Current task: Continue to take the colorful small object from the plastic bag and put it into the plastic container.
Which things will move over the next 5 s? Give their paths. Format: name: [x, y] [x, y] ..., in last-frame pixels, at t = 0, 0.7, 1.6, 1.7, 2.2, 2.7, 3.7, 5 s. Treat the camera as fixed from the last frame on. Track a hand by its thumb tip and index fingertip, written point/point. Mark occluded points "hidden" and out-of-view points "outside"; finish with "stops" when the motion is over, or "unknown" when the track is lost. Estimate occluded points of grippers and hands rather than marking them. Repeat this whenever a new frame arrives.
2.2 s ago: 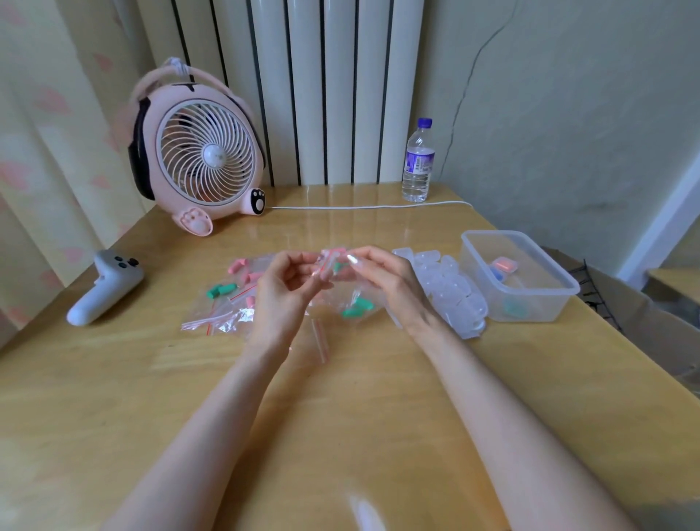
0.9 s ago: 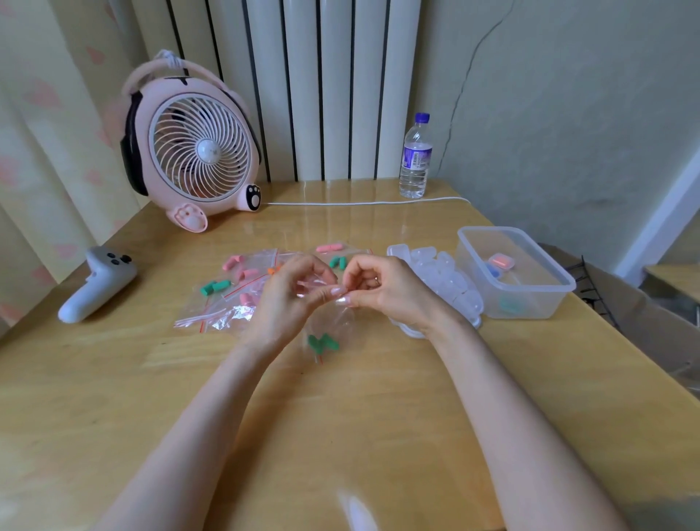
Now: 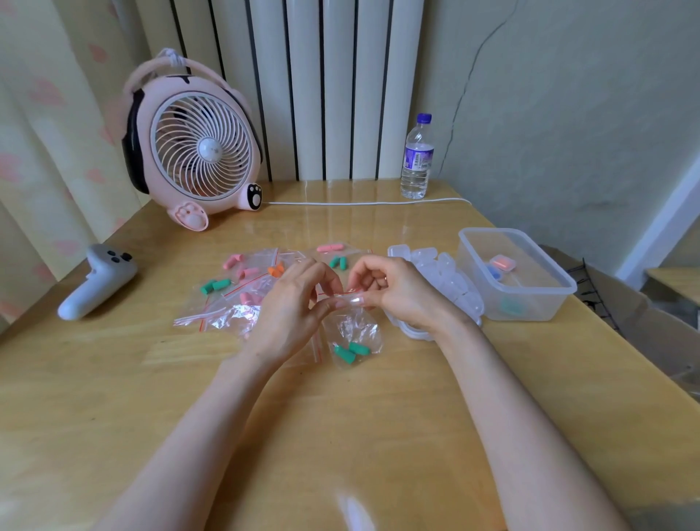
clear zip bag for green earplugs: [352, 330] [339, 341] [372, 317] [371, 318] [367, 314] [348, 296] [344, 296] [314, 277]
green foam earplug: [345, 355] [323, 363] [379, 346] [377, 348] [378, 339] [364, 309] hidden [334, 331]
green foam earplug: [360, 349] [342, 361] [391, 341] [387, 342] [389, 329] [366, 301] [362, 281] [326, 319]
left hand: [349, 300]/[338, 291] [340, 307]/[329, 303] [342, 291]/[335, 292] [344, 294]/[341, 292] [345, 304]/[336, 308] [317, 284]/[319, 292] [311, 304]/[315, 309] [302, 278]/[311, 285]
right hand: [357, 303]/[351, 291] [344, 309]/[349, 306] [373, 284]/[380, 279] [372, 284]/[375, 278] [372, 264]/[365, 249] [382, 270]/[369, 262] [382, 272]/[377, 267] [428, 278]/[411, 258]

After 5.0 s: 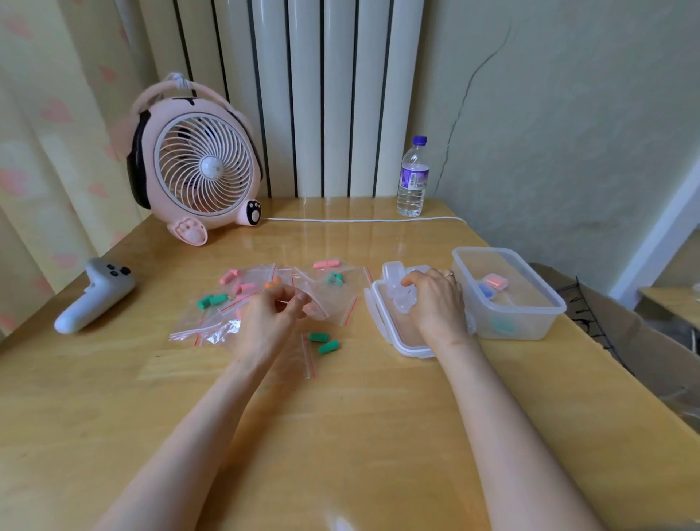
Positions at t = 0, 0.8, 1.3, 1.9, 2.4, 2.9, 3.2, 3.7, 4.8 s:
green foam earplug: [328, 347] [328, 347] [328, 347] [328, 347] [328, 347] [328, 347] [328, 347] [323, 349] [338, 303]
green foam earplug: [319, 337] [319, 337] [319, 337] [319, 337] [319, 337] [319, 337] [319, 337] [319, 337] [336, 305]
small clear hinged case: [406, 298] [332, 304] [329, 304] [317, 302] [322, 305] [325, 301] [328, 300] [301, 283] [323, 301]
left hand: [298, 294]/[306, 301] [360, 323]/[342, 286] [346, 317]/[342, 285] [326, 308]/[320, 293] [341, 317]/[330, 269] [348, 314]/[329, 285] [337, 309]/[329, 282] [305, 278]/[290, 270] [331, 306]/[319, 286]
right hand: [422, 295]/[406, 276] [329, 313]/[333, 281] [332, 307]/[328, 285] [325, 308]/[320, 289] [325, 307]/[323, 293] [332, 293]/[327, 291] [339, 293]/[333, 286] [319, 352]/[307, 338] [335, 308]/[330, 302]

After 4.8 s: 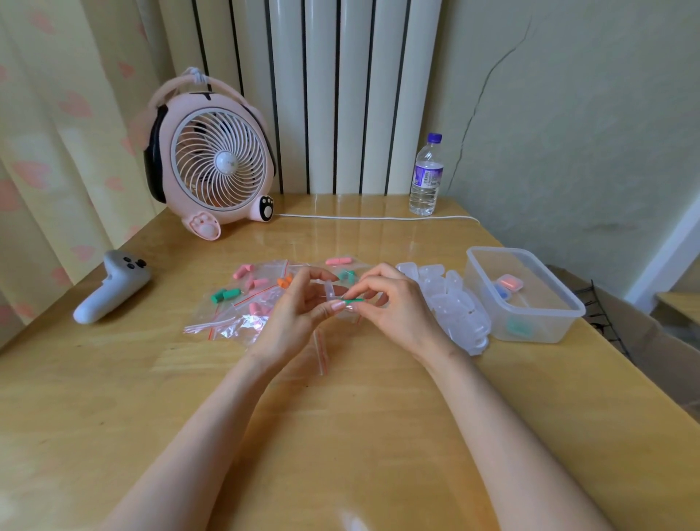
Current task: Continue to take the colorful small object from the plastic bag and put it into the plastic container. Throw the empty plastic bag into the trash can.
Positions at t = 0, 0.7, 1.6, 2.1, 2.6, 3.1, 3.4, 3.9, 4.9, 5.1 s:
clear zip bag for green earplugs: hidden hidden hidden hidden [380, 287] [615, 405] outside outside hidden hidden
green foam earplug: [352, 301] [343, 296] [388, 283] hidden hidden hidden hidden hidden hidden hidden
green foam earplug: [350, 302] [343, 298] [390, 285] hidden hidden hidden hidden hidden hidden hidden
small clear hinged case: [337, 298] [333, 290] [390, 280] hidden hidden hidden hidden hidden hidden hidden
left hand: [345, 304]/[333, 283] [337, 297]/[331, 276] [326, 309]/[339, 307] [340, 322]/[352, 304] [374, 298]/[383, 277] [603, 352]/[600, 344] outside outside outside [572, 395]/[573, 385]
right hand: [349, 305]/[344, 300] [346, 294]/[332, 280] [386, 270]/[397, 262] [474, 264]/[476, 243] [392, 283]/[369, 259] [617, 360]/[622, 356] outside outside outside [656, 379]/[641, 362]

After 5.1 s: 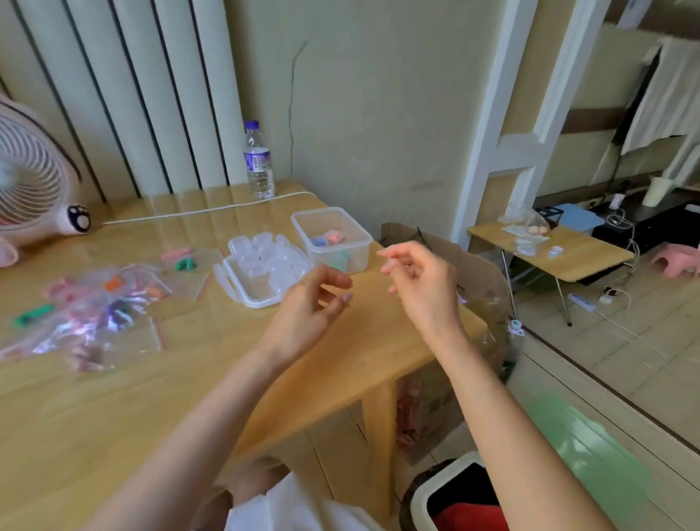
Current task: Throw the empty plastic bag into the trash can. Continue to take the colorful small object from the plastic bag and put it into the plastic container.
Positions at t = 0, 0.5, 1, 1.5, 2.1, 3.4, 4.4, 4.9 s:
clear zip bag for orange earplugs: [151, 287] [154, 287] [156, 286] [163, 300] [176, 302] [167, 310] [174, 315] [187, 296]
orange foam earplug: [153, 291] [155, 295] [157, 298] [159, 302] [167, 320] [157, 329] [160, 332] [185, 315]
orange foam earplug: hidden hidden hidden hidden [191, 322] [175, 327] [188, 339] [211, 313]
left hand: [348, 293]/[348, 286] [190, 282]/[190, 274] [142, 295]/[146, 290] [176, 300]/[170, 278] [160, 273]/[164, 272] [158, 276]/[150, 274] [152, 277]/[150, 283] [141, 266]/[144, 280]
right hand: [391, 265]/[381, 257] [240, 246]/[226, 246] [166, 303]/[172, 271] [182, 282]/[181, 283] [173, 273]/[165, 269] [179, 285]/[167, 274] [165, 290]/[156, 277] [197, 274]/[186, 271]

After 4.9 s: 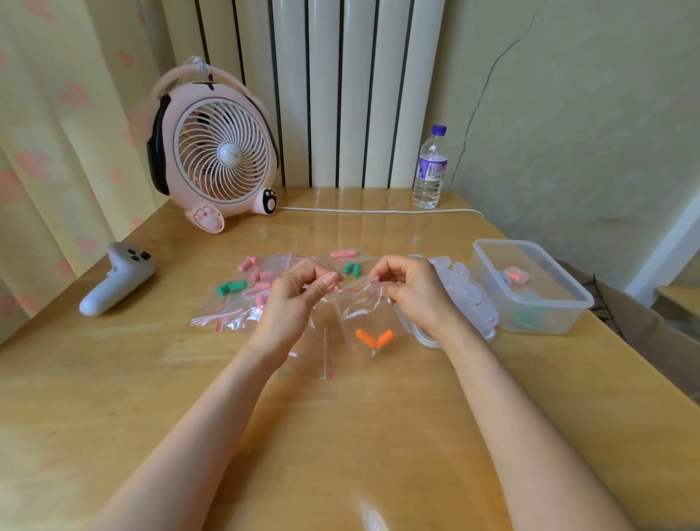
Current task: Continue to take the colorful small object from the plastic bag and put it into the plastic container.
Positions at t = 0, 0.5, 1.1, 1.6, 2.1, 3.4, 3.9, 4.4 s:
clear zip bag for orange earplugs: [366, 315] [352, 302] [353, 292] [354, 294] [348, 289] [318, 278] [327, 287] [327, 287]
orange foam earplug: [365, 338] [355, 320] [342, 312] [340, 326] [348, 332] stops
orange foam earplug: [384, 339] [374, 315] [381, 278] [370, 268] [346, 309] [328, 316] stops
left hand: [336, 274]/[336, 291] [310, 263]/[313, 282] [328, 291]/[330, 313] [324, 305]/[328, 322] [322, 303]/[328, 318] [291, 280]/[285, 269] [308, 303]/[311, 299] [316, 308]/[319, 298]
right hand: [375, 291]/[372, 288] [359, 274]/[358, 281] [377, 262]/[369, 271] [380, 273]/[384, 271] [375, 269]/[372, 260] [416, 270]/[404, 262] [437, 287]/[422, 268] [418, 285]/[423, 252]

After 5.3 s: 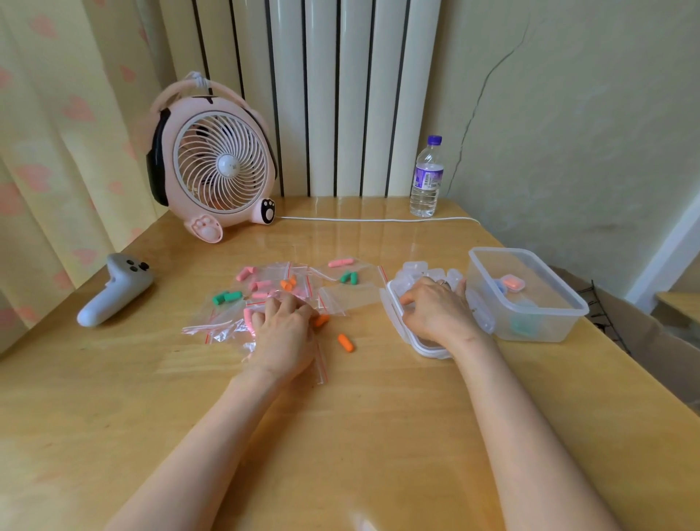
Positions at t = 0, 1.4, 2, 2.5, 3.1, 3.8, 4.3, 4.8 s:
orange foam earplug: [346, 343] [346, 343] [346, 343] [347, 292] [320, 293] [341, 298] [344, 311] [369, 293]
orange foam earplug: [319, 321] [319, 321] [319, 321] [319, 321] [319, 321] [338, 310] [342, 312] [377, 295]
small clear hinged case: [405, 288] [329, 307] [329, 296] [326, 296] [312, 288] [335, 301] [336, 302] [371, 287]
left hand: [309, 315]/[315, 304] [348, 316]/[326, 299] [338, 302]/[307, 283] [331, 310]/[311, 284] [328, 294]/[297, 273] [347, 317]/[328, 289] [356, 323]/[341, 287] [354, 313]/[351, 285]
right hand: [415, 306]/[400, 306] [333, 300]/[341, 291] [348, 298]/[350, 289] [348, 301]/[345, 294] [337, 319]/[335, 312] [352, 299]/[349, 293] [334, 289]/[341, 281] [367, 288]/[365, 280]

